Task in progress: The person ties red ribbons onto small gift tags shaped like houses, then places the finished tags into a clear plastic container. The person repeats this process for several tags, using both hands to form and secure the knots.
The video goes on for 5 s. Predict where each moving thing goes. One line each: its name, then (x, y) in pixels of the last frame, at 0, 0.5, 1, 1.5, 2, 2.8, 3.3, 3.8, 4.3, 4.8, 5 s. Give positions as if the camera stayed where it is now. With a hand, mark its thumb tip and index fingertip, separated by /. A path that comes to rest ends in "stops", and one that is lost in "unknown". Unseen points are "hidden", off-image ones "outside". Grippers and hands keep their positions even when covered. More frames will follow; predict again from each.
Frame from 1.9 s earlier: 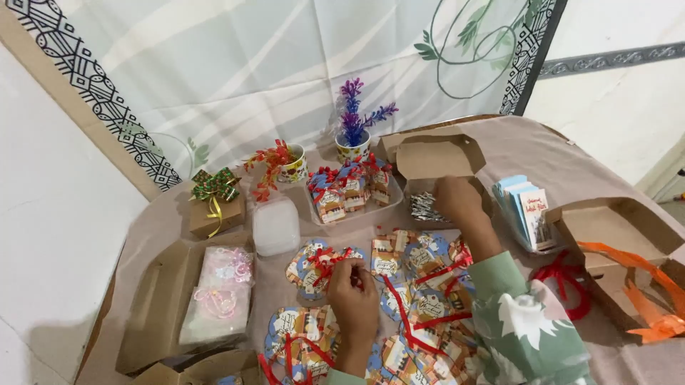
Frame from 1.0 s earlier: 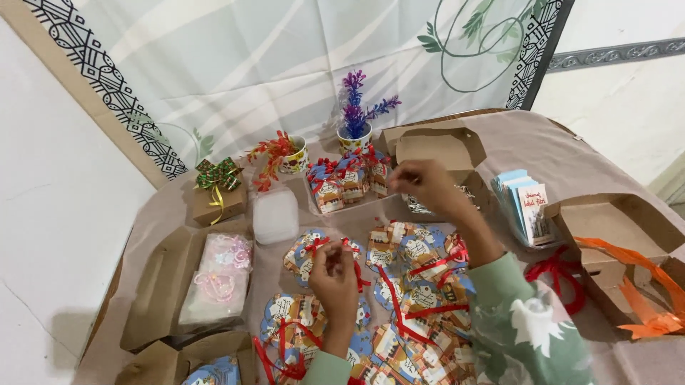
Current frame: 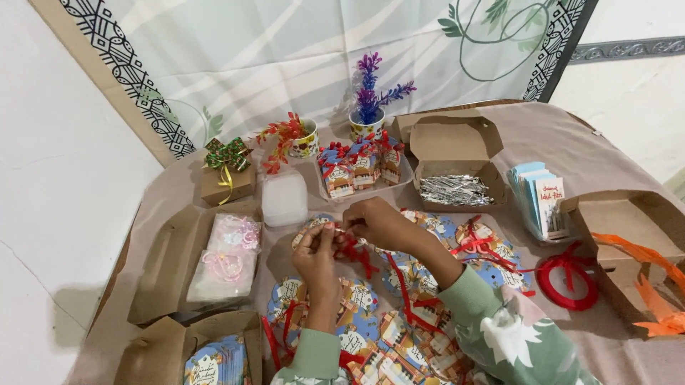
silver twist tie: (340, 230) (377, 188) hidden hidden hidden hidden hidden hidden hidden hidden (379, 244)
blue and brown house gift tag: (390, 234) (390, 234) (390, 234) (390, 234) (390, 234) (387, 232) (387, 233) (385, 232) (385, 233) (371, 202) (340, 205)
left hand: (331, 224)/(332, 225) (332, 225)/(335, 229) (338, 231)/(342, 230) (339, 230)/(342, 230) (340, 232)/(344, 229) (344, 232)/(347, 232) (345, 233)/(348, 232) (346, 234)/(351, 235) (345, 234)/(350, 236) (352, 237)/(352, 230) (351, 232)/(349, 228)
right hand: (349, 229)/(344, 232) (382, 199)/(376, 190) (395, 236)/(396, 221) (397, 247)/(397, 225) (384, 233)/(386, 221) (391, 247)/(397, 208) (388, 247)/(395, 214) (388, 248)/(392, 217) (390, 237)/(393, 210) (396, 190)/(389, 190) (370, 200)/(368, 200)

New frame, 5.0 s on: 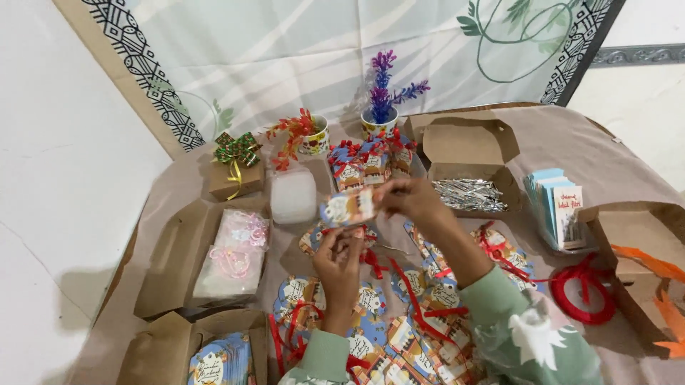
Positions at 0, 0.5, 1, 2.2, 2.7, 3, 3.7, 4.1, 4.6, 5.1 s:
silver twist tie: (390, 247) (382, 244) (373, 219) (343, 234) (337, 236) (338, 232) (337, 230) (340, 232) hidden hidden
blue and brown house gift tag: (351, 206) (332, 240) (333, 228) (331, 238) (338, 236) (344, 235) (343, 234) (350, 238) (357, 246) (359, 248)
small red ribbon bow: (372, 260) (372, 260) (372, 260) (372, 260) (375, 249) (369, 215) (368, 223) (371, 226) (370, 227) (356, 230)
left hand: (360, 233)/(359, 229) (335, 240)/(317, 229) (336, 227)/(305, 225) (348, 237)/(337, 229) (350, 234)/(339, 221) (349, 230)/(298, 210) (349, 234)/(307, 214) (354, 237)/(347, 237) (361, 238)/(351, 234) (353, 244)/(357, 228)
right hand: (381, 201)/(379, 201) (399, 254)/(398, 242) (384, 219)/(381, 220) (356, 237)/(352, 227) (379, 245)/(376, 247) (369, 203)/(375, 211) (370, 217)/(374, 222) (368, 216)/(375, 221) (366, 217)/(373, 222) (356, 222)/(359, 231)

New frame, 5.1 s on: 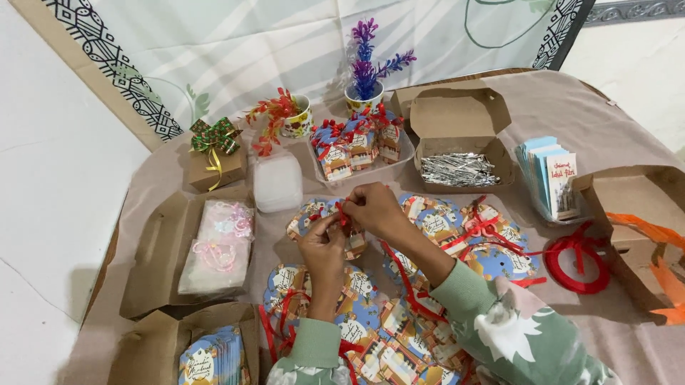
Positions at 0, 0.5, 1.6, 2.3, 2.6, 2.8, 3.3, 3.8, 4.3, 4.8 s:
silver twist tie: hidden hidden (351, 181) (340, 188) (359, 174) (364, 175) (362, 181) (346, 186) (348, 191) (349, 197)
blue and brown house gift tag: (349, 237) (349, 237) (349, 237) (349, 237) (349, 232) (368, 245) (357, 245) stops
small red ribbon bow: (342, 215) (337, 212) (325, 214) (324, 211) (347, 199) (352, 199) (352, 207) (338, 214) (338, 216) (332, 212)
left hand: (341, 229)/(344, 212) (327, 222)/(336, 213) (323, 216)/(323, 208) (325, 217)/(327, 209) (349, 228)/(348, 208) (359, 230)/(362, 218) (342, 230)/(339, 214) (335, 222)/(329, 208) (351, 222)/(344, 209) (333, 216)/(328, 214)
right hand: (344, 206)/(347, 214) (349, 204)/(349, 213) (349, 198)/(341, 157) (343, 215)/(342, 211) (361, 203)/(364, 203) (369, 204)/(370, 206) (366, 208)/(368, 210) (354, 211)/(347, 208) (349, 208)/(339, 200) (350, 197)/(350, 193)

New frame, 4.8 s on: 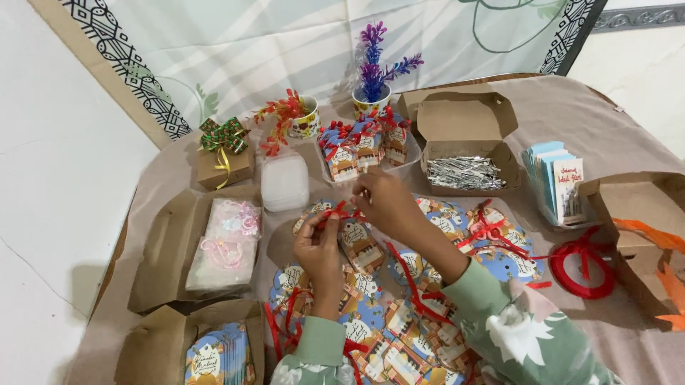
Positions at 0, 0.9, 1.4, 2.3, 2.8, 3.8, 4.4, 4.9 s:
silver twist tie: (354, 199) (354, 206) (344, 188) (344, 211) (330, 207) (327, 207) (339, 212) (351, 209)
small red ribbon bow: (337, 213) (338, 214) (334, 214) (337, 212) (332, 211) (338, 211) (345, 216) (354, 217)
left hand: (338, 217)/(333, 215) (332, 215)/(335, 216) (336, 215)/(340, 216) (332, 217)/(328, 215) (326, 215)/(319, 208) (334, 216)/(323, 207) (344, 218)/(334, 208) (351, 222)/(344, 212)
right hand: (355, 199)/(355, 194) (353, 208)/(351, 210) (342, 216)/(338, 214) (359, 194)/(342, 191) (347, 217)/(341, 213) (341, 222)/(341, 199) (352, 223)/(347, 212) (353, 210)/(347, 203)

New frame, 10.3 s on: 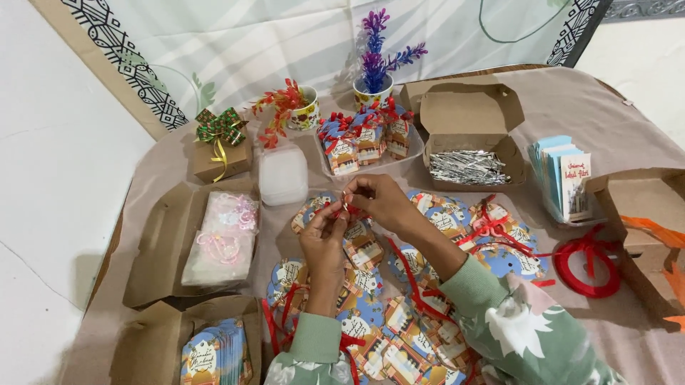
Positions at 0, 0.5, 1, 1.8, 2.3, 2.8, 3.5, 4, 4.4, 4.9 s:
left hand: (347, 216)/(342, 202) (347, 215)/(344, 205) (346, 212)/(340, 206) (350, 213)/(341, 204) (352, 215)/(339, 212) (346, 213)/(332, 210) (340, 216)/(331, 204) (344, 216)/(331, 203) (343, 215)/(329, 201) (360, 238)/(339, 216)
right hand: (345, 198)/(342, 201) (344, 197)/(340, 199) (341, 207)/(333, 205) (343, 201)/(335, 203) (347, 201)/(339, 190) (342, 206)/(340, 208) (347, 199)/(343, 204) (343, 200)/(337, 205) (345, 201)/(340, 208) (358, 195)/(358, 201)

